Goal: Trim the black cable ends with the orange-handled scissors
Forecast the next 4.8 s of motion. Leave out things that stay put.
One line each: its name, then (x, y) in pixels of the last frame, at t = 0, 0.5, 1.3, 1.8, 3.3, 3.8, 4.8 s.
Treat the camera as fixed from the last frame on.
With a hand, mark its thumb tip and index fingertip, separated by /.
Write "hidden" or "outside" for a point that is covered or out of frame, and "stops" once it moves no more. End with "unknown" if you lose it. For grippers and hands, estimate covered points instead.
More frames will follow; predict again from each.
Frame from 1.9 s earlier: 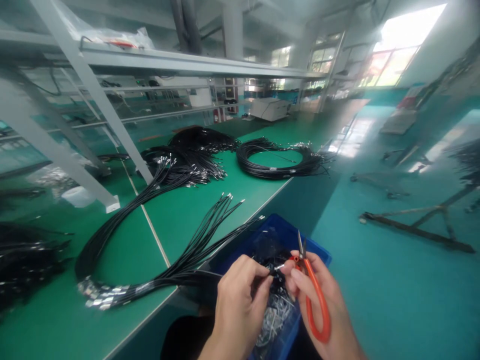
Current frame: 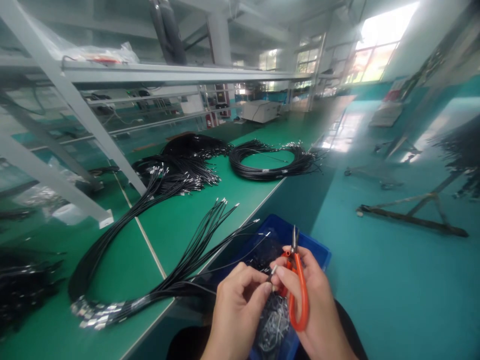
orange-handled scissors: (298, 276) (283, 282) (281, 279) (280, 277) (272, 308) (274, 302) (279, 301)
thin black cable: (269, 277) (259, 276) (249, 265) (255, 273) (244, 261) (253, 263) (255, 266)
left hand: (269, 282)/(272, 291) (269, 277)/(260, 285) (246, 270)/(251, 266) (257, 284)/(260, 280) (245, 265)/(244, 268) (254, 268)/(253, 269) (254, 268)/(256, 271)
right hand: (276, 261)/(287, 249) (266, 267)/(273, 259) (266, 266)/(269, 258) (266, 266)/(268, 259) (255, 303)/(260, 287) (250, 299)/(259, 292) (256, 298)/(263, 297)

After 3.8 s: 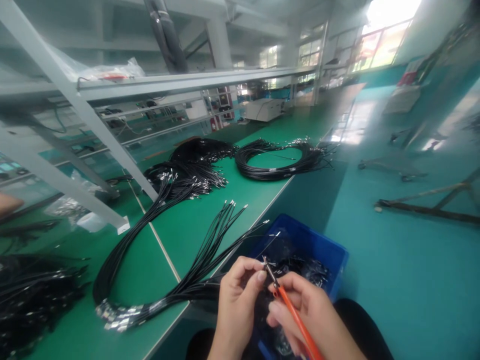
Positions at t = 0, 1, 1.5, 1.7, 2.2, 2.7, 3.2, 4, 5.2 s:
orange-handled scissors: (289, 306) (295, 306) (303, 307) (314, 289) (307, 287) (314, 306) (309, 300) (331, 284) (298, 294)
thin black cable: (265, 266) (268, 268) (270, 265) (278, 273) (281, 276) (269, 270) (269, 273) (241, 303) hidden
thin black cable: (271, 241) (271, 241) (271, 241) (271, 241) (271, 241) (271, 241) (271, 241) (271, 241) (292, 273)
left hand: (266, 271)/(265, 272) (267, 270)/(269, 274) (268, 269)/(273, 268) (274, 278)/(280, 280) (277, 280)/(283, 284) (268, 274)/(269, 281) (269, 275)/(269, 281) (283, 294)/(289, 294) (285, 276)/(295, 279)
right hand: (264, 303)/(273, 296) (271, 303)/(277, 300) (283, 314)/(287, 297) (290, 276)/(300, 261) (280, 271)/(292, 256) (301, 316)/(291, 307) (290, 301)/(282, 299) (305, 274)/(305, 263) (278, 268)/(282, 258)

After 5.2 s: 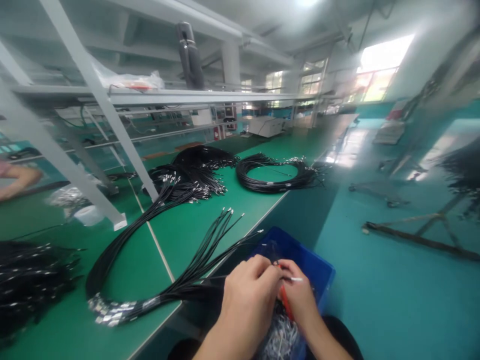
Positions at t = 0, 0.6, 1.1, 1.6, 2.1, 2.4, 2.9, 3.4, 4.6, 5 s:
orange-handled scissors: (286, 299) (306, 290) (299, 286) (290, 291) (288, 290) (286, 286) (283, 285) (287, 279) (276, 312) (276, 309)
thin black cable: (282, 278) (276, 287) (272, 287) (268, 285) (265, 283) (264, 282) (253, 274) (263, 280) (250, 269) (257, 274)
left hand: (276, 277)/(285, 281) (277, 290)/(281, 301) (272, 289)/(277, 298) (272, 284)/(271, 291) (266, 276)/(267, 285) (265, 279)/(262, 285) (250, 277)/(257, 276) (266, 287)/(263, 294) (250, 273)/(249, 275) (260, 279)/(258, 279)
right hand: (270, 274)/(274, 266) (284, 273)/(293, 261) (279, 270)/(288, 260) (276, 277)/(277, 272) (274, 279)/(275, 270) (273, 276)/(275, 268) (270, 273)/(274, 268) (269, 268)/(275, 257) (259, 313)/(262, 297) (254, 305)/(260, 300)

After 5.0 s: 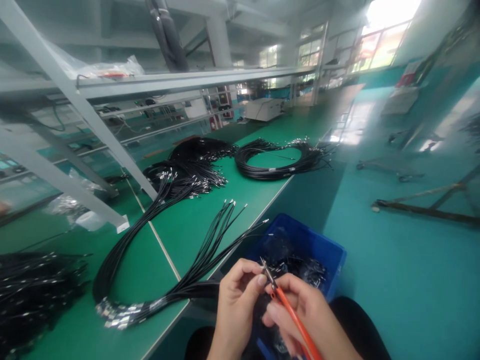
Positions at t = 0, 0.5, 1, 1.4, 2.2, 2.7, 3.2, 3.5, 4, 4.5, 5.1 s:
orange-handled scissors: (287, 307) (290, 304) (292, 304) (291, 314) (297, 288) (300, 285) (300, 285) (299, 287) (295, 290) (300, 302) (292, 304)
thin black cable: (264, 269) (265, 267) (264, 270) (264, 267) (271, 279) (273, 280) (269, 278) (262, 275) (266, 279) (247, 271) (252, 275)
left hand: (267, 276)/(264, 276) (266, 272)/(265, 272) (266, 274)/(268, 277) (265, 272)/(269, 274) (274, 281)/(277, 289) (277, 281)/(276, 289) (273, 280)/(272, 290) (265, 280)/(262, 288) (269, 283)/(267, 291) (250, 274)/(252, 287) (254, 279)/(258, 291)
right hand: (262, 305)/(269, 297) (270, 298)/(272, 296) (273, 303)/(273, 299) (270, 322)/(279, 313) (273, 277)/(285, 260) (276, 274)/(284, 259) (275, 273)/(283, 259) (275, 274)/(283, 258) (272, 277)/(281, 259) (274, 306)/(274, 282) (274, 308)/(266, 300)

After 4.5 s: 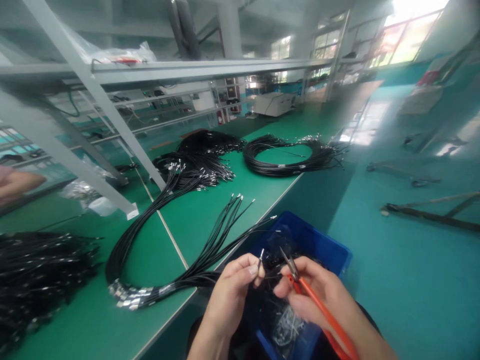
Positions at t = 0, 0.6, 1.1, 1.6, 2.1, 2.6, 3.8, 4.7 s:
orange-handled scissors: (311, 298) (302, 300) (339, 292) (345, 284) (321, 279) (327, 269) (312, 279) (309, 277)
thin black cable: (259, 264) (265, 268) (277, 271) (272, 273) (267, 290) hidden hidden hidden
thin black cable: (268, 221) (268, 221) (268, 221) (268, 221) (266, 226) (276, 239) (284, 270) (279, 264)
left hand: (259, 267)/(262, 279) (263, 273)/(268, 284) (275, 275)/(275, 282) (273, 275)/(274, 275) (227, 252)/(228, 253) (256, 251)/(257, 245) (297, 275)/(289, 274) (281, 266)/(277, 271)
right hand: (284, 300)/(283, 277) (284, 302)/(275, 294) (327, 283)/(307, 274) (322, 272)/(315, 257) (298, 265)/(295, 258) (306, 255)/(311, 246) (292, 263)/(295, 256) (288, 262)/(292, 257)

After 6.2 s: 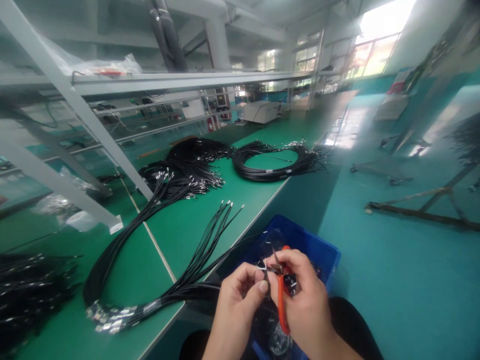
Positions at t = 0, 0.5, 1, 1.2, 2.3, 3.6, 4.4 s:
orange-handled scissors: (281, 291) (280, 308) (282, 301) (283, 300) (285, 305) (300, 302) (314, 297)
thin black cable: (265, 275) (254, 264) (260, 266) (261, 264) (264, 264) (262, 268) (276, 292)
left hand: (270, 280)/(265, 289) (255, 267)/(254, 268) (261, 270)/(261, 271) (262, 270)/(262, 270) (262, 268)/(266, 269) (263, 271)/(259, 275) (274, 294)/(277, 295)
right hand: (270, 274)/(275, 259) (266, 311)/(268, 289) (260, 301)/(263, 293) (262, 299)/(265, 291) (268, 310)/(274, 304) (288, 310)/(276, 302) (285, 296)/(286, 284)

